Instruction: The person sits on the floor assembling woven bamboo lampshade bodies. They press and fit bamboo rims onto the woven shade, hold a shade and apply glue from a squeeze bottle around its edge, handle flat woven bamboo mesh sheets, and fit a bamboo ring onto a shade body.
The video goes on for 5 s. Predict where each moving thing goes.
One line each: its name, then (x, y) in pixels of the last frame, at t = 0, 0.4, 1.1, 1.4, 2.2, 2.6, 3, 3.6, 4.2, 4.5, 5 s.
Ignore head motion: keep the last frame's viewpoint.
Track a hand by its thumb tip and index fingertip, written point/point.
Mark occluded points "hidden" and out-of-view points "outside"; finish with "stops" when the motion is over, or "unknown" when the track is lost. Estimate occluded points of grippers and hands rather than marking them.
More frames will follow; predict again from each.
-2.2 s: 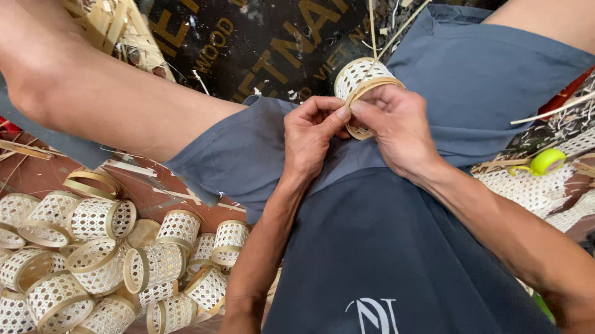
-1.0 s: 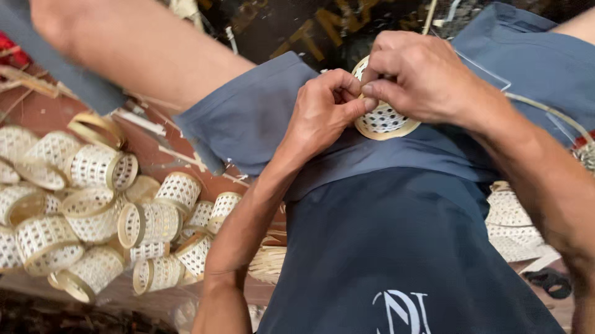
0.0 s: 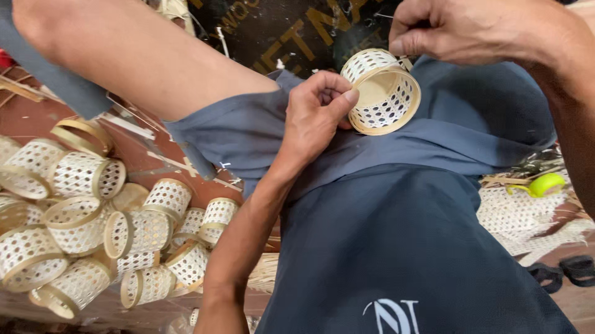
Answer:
woven bamboo lampshade with rims: (380, 92) (393, 88) (399, 86) (403, 81) (404, 69) (400, 64) (412, 65) (424, 44) (426, 55) (442, 34) (440, 36)
long thin bamboo strip: (558, 83) (580, 30) outside outside outside outside outside hidden hidden hidden hidden
left hand: (355, 92)/(352, 92) (363, 96)/(364, 80) (378, 73)/(376, 67) (383, 68)/(388, 54) (384, 55)/(391, 39) (384, 54)/(390, 42) (383, 49)/(394, 30) (395, 28)/(413, 6) (390, 47)/(423, 16) (400, 32)/outside (403, 26)/(412, 5)
right hand: (400, 48)/(401, 45) (407, 62)/(415, 49) (413, 61)/(419, 51) (424, 56)/(427, 44) (428, 44)/(440, 44) (423, 52)/(435, 60) (467, 56)/(465, 37) (537, 49)/(541, 49) outside (544, 58)/(532, 37) outside

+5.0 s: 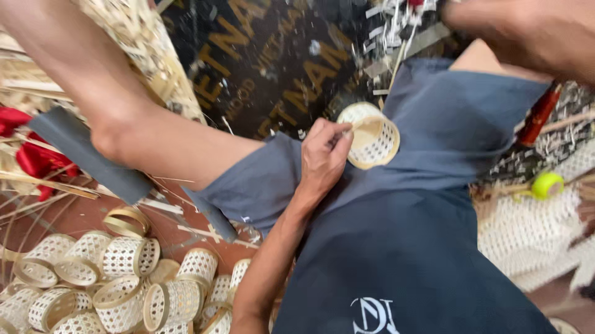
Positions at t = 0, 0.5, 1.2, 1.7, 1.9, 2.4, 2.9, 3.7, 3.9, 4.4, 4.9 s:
woven bamboo lampshade with rims: (368, 135) (368, 132) (364, 124) (368, 124) (370, 122) (372, 123) (330, 70) (348, 135) (348, 138) (350, 146) (351, 143)
left hand: (349, 134)/(350, 125) (349, 132)/(347, 126) (348, 137)/(347, 127) (351, 134)/(352, 127) (351, 136)/(352, 128) (351, 135)/(351, 127) (330, 122)/(329, 120) (317, 114)/(326, 92) (319, 114)/(326, 100) (327, 131)/(331, 106) (325, 124)/(320, 111)
right hand: (471, 87)/(446, 71) (370, 117)/(365, 111) (355, 131)/(353, 127) (353, 138)/(350, 133) (355, 151)/(356, 147) (408, 126)/(400, 121) (381, 46)/(374, 37) (351, 103)/(348, 97) (345, 109)/(350, 97) (353, 120)/(367, 112) (352, 122)/(362, 112)

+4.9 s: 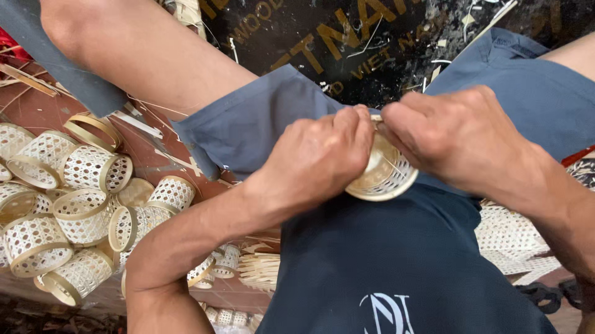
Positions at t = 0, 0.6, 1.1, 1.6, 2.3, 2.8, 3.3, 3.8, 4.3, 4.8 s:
woven bamboo lampshade with rims: (379, 160) (377, 182) (386, 183) (394, 77) outside outside outside outside outside hidden
left hand: (359, 130)/(357, 113) (364, 209)/(367, 179) (367, 222)/(359, 196) (347, 119)/(348, 61) (347, 16)/outside (346, 16)/outside (346, 17)/outside (405, 52)/outside outside outside
right hand: (388, 135)/(404, 131) (403, 212)/(409, 183) (427, 233)/(433, 201) (444, 94)/(456, 70) (423, 8)/outside (427, 4)/outside (415, 22)/outside outside unknown

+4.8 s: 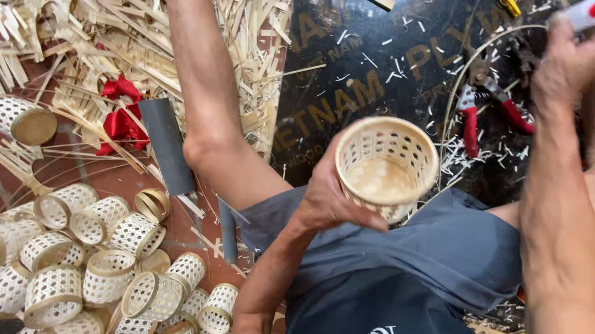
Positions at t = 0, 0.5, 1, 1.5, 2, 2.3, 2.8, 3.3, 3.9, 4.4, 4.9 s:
woven bamboo lampshade with rims: (386, 169) (416, 245) (421, 265) (427, 277) (422, 267) (406, 252) (386, 228) (392, 235) stops
glue squeeze bottle with red cap: (580, 15) (515, 226) (528, 237) (552, 260) (560, 255) (578, 259) (556, 293) (547, 288) (548, 308) (537, 310) (535, 309)
left hand: (382, 227)/(369, 127) (403, 307)/(396, 194) (407, 326)/(403, 213) (411, 330)/(416, 223) (405, 324)/(409, 212) (410, 301)/(387, 200) (414, 271)/(351, 184) (421, 257)/(355, 197) (395, 227)/(351, 200) (394, 228)/(350, 205) (397, 229)/(358, 208)
right hand: (538, 30)/(567, 4) (513, 244)/(532, 198) (521, 255)/(532, 201) (534, 267)/(532, 215) (527, 271)/(533, 222) (541, 273)/(556, 228) (535, 308)/(555, 253) (522, 299)/(544, 252) (527, 320)/(550, 267) (515, 327)/(531, 271) (509, 327)/(520, 272)

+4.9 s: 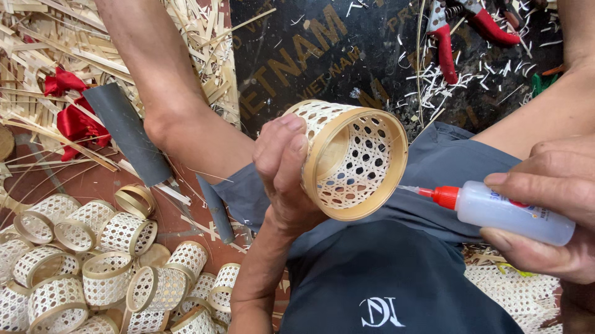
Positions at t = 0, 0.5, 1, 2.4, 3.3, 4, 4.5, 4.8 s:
woven bamboo lampshade with rims: (350, 161) (368, 144) (382, 145) (394, 160) (402, 168) (394, 175) (394, 181) (387, 174)
glue squeeze bottle with red cap: (504, 211) (521, 209) (481, 205) (488, 196) (464, 192) (532, 170) (529, 169) (537, 167)
left hand: (358, 160)/(302, 139) (395, 183)/(321, 111) (408, 186)/(338, 110) (412, 196)/(353, 118) (415, 208)/(363, 120) (407, 215)/(357, 126) (404, 212)/(357, 131) (405, 204)/(348, 126)
right hand: (483, 233)/(485, 178) (496, 230)/(499, 171) (466, 227)/(472, 170) (465, 217)/(482, 162) (444, 203)/(464, 158) (508, 184)/(532, 141) (502, 182)/(532, 146) (500, 186)/(526, 145)

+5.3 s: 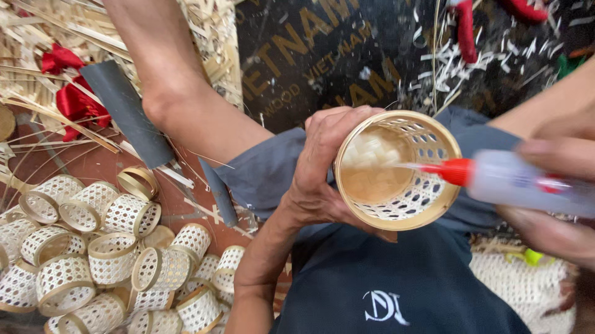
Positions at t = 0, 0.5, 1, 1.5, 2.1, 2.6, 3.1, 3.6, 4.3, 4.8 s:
woven bamboo lampshade with rims: (397, 171) (397, 188) (396, 181) (398, 174) (391, 152) (387, 148) (380, 150) (314, 60) (354, 63) (350, 71)
glue squeeze bottle with red cap: (521, 182) (394, 165) (385, 157) (405, 153) (398, 158) (385, 159) (448, 125) (511, 90) (424, 127) (456, 134)
left hand: (397, 236)/(366, 111) (385, 256)/(383, 130) (390, 248)/(386, 127) (403, 234)/(385, 126) (391, 169)/(370, 119) (395, 171)/(357, 117) (397, 179)/(350, 114) (274, 89)/(308, 49) (292, 85)/(367, 58) (284, 91)/(365, 63)
right hand: (467, 198)/(477, 148) (447, 194)/(417, 150) (430, 191)/(423, 167) (452, 189)/(432, 155) (439, 191)/(436, 161) (428, 189)/(419, 150) (417, 190)/(424, 165) (483, 125)/(500, 70) (428, 152)/(421, 98) (448, 159)/(442, 103)

